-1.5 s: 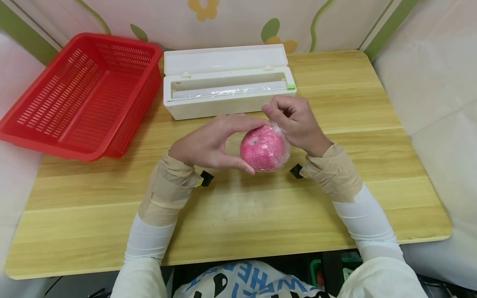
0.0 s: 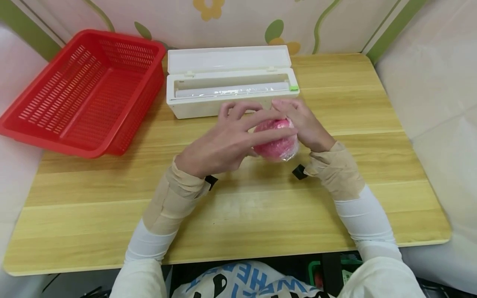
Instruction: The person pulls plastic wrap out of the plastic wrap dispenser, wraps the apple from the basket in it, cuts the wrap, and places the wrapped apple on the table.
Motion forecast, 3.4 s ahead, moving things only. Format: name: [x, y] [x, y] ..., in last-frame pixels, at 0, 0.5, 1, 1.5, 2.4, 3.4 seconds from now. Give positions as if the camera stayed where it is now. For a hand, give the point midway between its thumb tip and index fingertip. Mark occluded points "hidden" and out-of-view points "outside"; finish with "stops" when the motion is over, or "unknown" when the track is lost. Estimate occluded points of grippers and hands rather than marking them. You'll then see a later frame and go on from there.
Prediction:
pink apple: [275, 139] [267, 120] [263, 123] [253, 105] [246, 130] [242, 115]
clear plastic wrap sheet: [279, 141] [275, 118] [271, 118] [260, 83] [265, 116] [259, 106]
left hand: [274, 140] [266, 122] [260, 113] [249, 98] [250, 129] [248, 114]
right hand: [273, 110] [284, 99] [286, 102] [273, 115] [287, 78] [283, 97]

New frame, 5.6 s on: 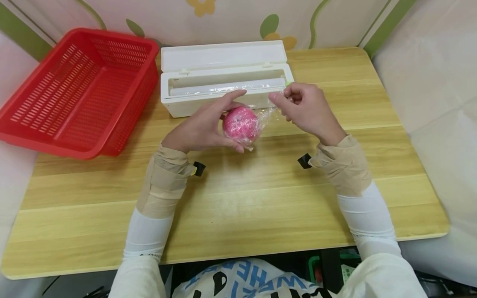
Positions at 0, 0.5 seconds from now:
pink apple: [241, 125] [277, 123]
clear plastic wrap sheet: [256, 122] [277, 117]

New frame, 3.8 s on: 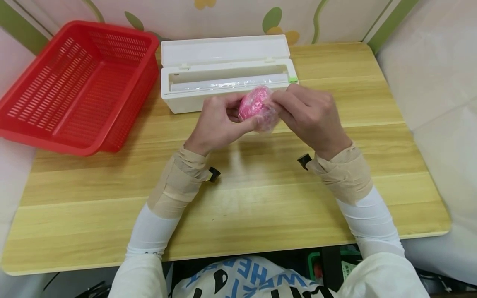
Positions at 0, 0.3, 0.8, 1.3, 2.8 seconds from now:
pink apple: [258, 109] [254, 103] [242, 92] [245, 97] [260, 90]
clear plastic wrap sheet: [262, 108] [257, 102] [245, 90] [247, 93] [259, 89]
left hand: [258, 108] [255, 103] [242, 93] [238, 78] [242, 83]
right hand: [271, 99] [263, 97] [249, 102] [253, 98] [257, 89]

